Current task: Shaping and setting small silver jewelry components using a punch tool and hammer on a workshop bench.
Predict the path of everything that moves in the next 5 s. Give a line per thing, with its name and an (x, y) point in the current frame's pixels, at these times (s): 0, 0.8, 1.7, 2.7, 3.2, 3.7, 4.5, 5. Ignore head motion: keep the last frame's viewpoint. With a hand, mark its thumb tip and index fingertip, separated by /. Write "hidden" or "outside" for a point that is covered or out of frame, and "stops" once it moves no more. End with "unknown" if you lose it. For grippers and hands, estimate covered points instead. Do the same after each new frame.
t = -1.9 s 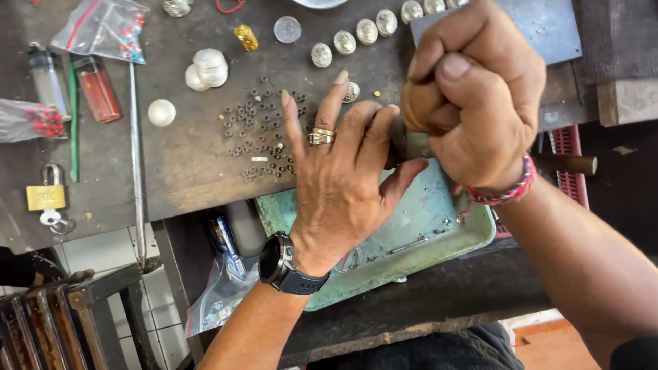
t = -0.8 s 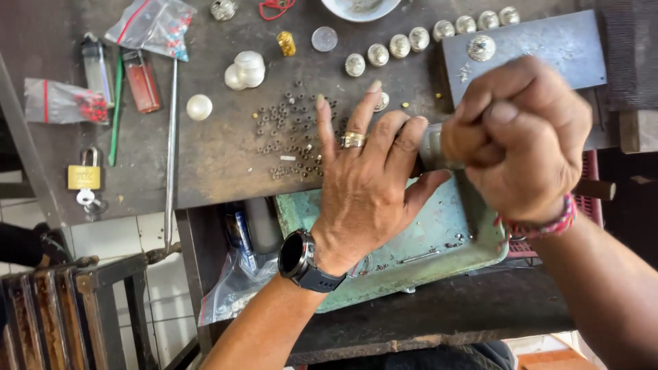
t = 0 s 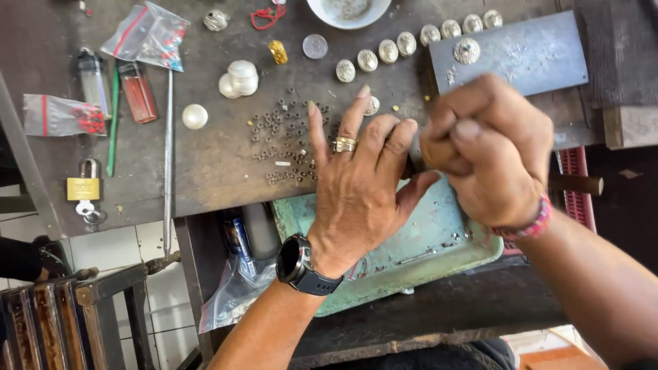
hand punch tool: (436, 150) (435, 126) (440, 127) (430, 132) (445, 135) (447, 144) (449, 123) (445, 119)
right hand: (461, 123)/(435, 138) (464, 90)/(439, 104) (471, 93)/(456, 103) (457, 103)/(437, 106) (484, 95)/(464, 112) (483, 118)/(468, 123) (485, 90)/(468, 100) (484, 79)/(467, 89)

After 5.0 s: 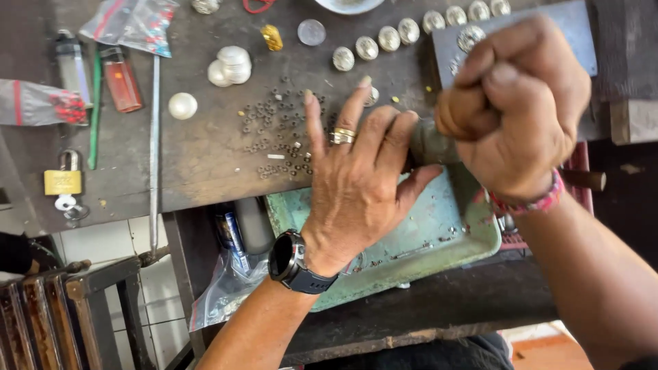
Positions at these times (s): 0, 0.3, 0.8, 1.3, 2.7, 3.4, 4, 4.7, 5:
hand punch tool: (451, 114) (460, 113) (451, 126) (451, 140) (443, 125) (448, 135) (454, 143) (461, 121) (460, 118)
left hand: (443, 171)/(409, 120) (444, 171)/(412, 120) (443, 169)/(409, 121) (444, 168)/(412, 117) (448, 165)/(415, 118) (447, 166)/(411, 116) (454, 182)/(418, 125) (458, 173)/(426, 122) (459, 171)/(424, 124)
right hand: (496, 71)/(477, 81) (508, 69)/(492, 75) (496, 86)/(473, 99) (487, 103)/(465, 125) (475, 92)/(450, 105) (482, 98)/(460, 115) (489, 106)/(460, 116) (490, 81)/(467, 93) (496, 72)/(471, 84)

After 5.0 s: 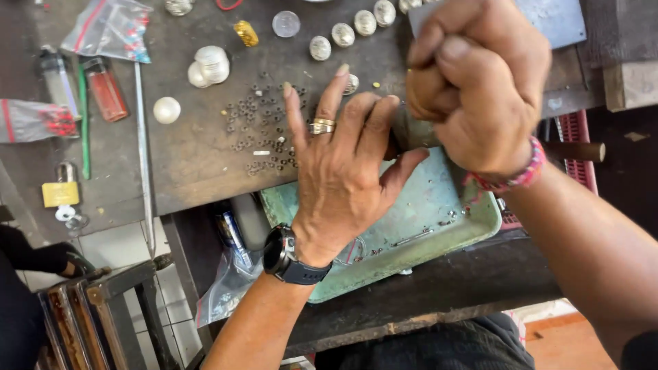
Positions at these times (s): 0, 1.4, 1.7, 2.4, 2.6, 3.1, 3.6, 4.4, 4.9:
hand punch tool: (422, 96) (422, 110) (420, 98) (426, 94) (423, 98) (429, 117) (419, 104) (418, 98) (421, 116)
right hand: (452, 44)/(429, 59) (456, 64)/(439, 77) (459, 56)/(439, 67) (465, 42)/(443, 55) (452, 56)/(440, 65) (461, 82)/(444, 92) (451, 60)/(427, 71) (446, 54)/(431, 66) (450, 73)/(429, 89)

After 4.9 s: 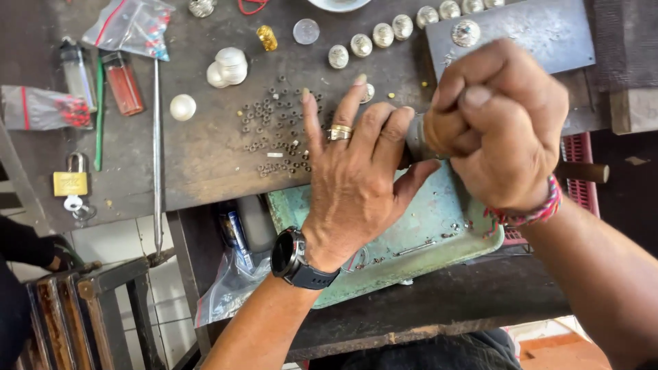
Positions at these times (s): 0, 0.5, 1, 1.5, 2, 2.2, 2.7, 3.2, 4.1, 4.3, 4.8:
hand punch tool: (439, 132) (442, 123) (436, 108) (438, 128) (445, 132) (441, 110) hidden hidden (436, 137) (436, 118) (443, 116)
left hand: (439, 161)/(405, 114) (444, 161)/(409, 109) (442, 163)/(408, 118) (438, 165)/(406, 119) (443, 162)/(408, 112) (446, 161)/(409, 116) (450, 162)/(419, 119) (387, 116)/(394, 111) (436, 167)/(402, 115) (438, 165)/(404, 117) (446, 163)/(413, 118)
right hand: (471, 91)/(449, 105) (473, 86)/(451, 100) (471, 63)/(451, 75) (474, 85)/(451, 102) (479, 95)/(457, 108) (476, 66)/(453, 79) (465, 96)/(443, 97) (481, 105)/(456, 116) (476, 101)/(461, 110) (481, 70)/(461, 81) (477, 70)/(456, 85)

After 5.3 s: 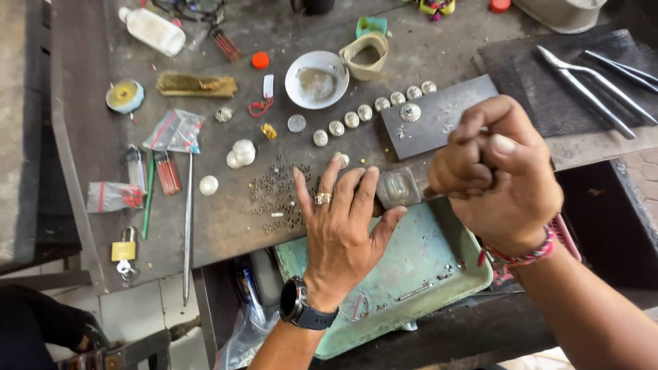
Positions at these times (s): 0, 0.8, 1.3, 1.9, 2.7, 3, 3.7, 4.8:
left hand: (406, 210)/(376, 172) (402, 212)/(378, 179) (404, 203)/(386, 175) (405, 203)/(386, 175) (406, 203)/(385, 175) (405, 203)/(385, 175) (406, 205)/(387, 178) (270, 211)/(252, 190)
right hand: (494, 144)/(468, 140) (425, 195)/(408, 189) (417, 201)/(406, 194) (428, 198)/(406, 189) (431, 202)/(404, 188) (425, 207)/(402, 195) (445, 207)/(436, 202) (382, 304)/(371, 304)

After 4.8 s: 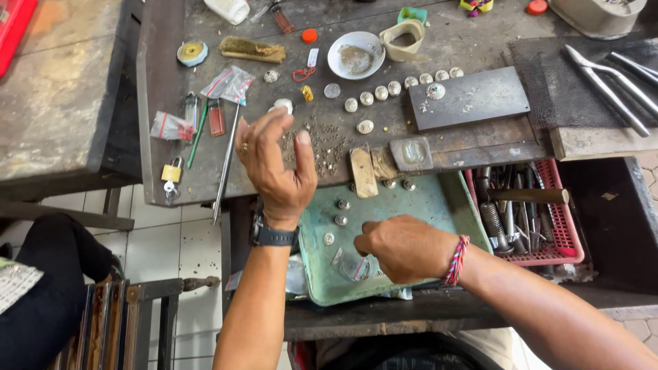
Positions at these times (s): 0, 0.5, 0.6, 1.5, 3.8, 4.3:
left hand: (302, 136)/(291, 116) (286, 135)/(277, 122) (284, 133)/(275, 123) (289, 119)/(282, 113) (275, 114)/(274, 111) (284, 114)/(282, 113)
right hand: (384, 255)/(373, 256) (372, 252)/(377, 250) (382, 244)/(378, 244) (379, 251)/(358, 240) unknown

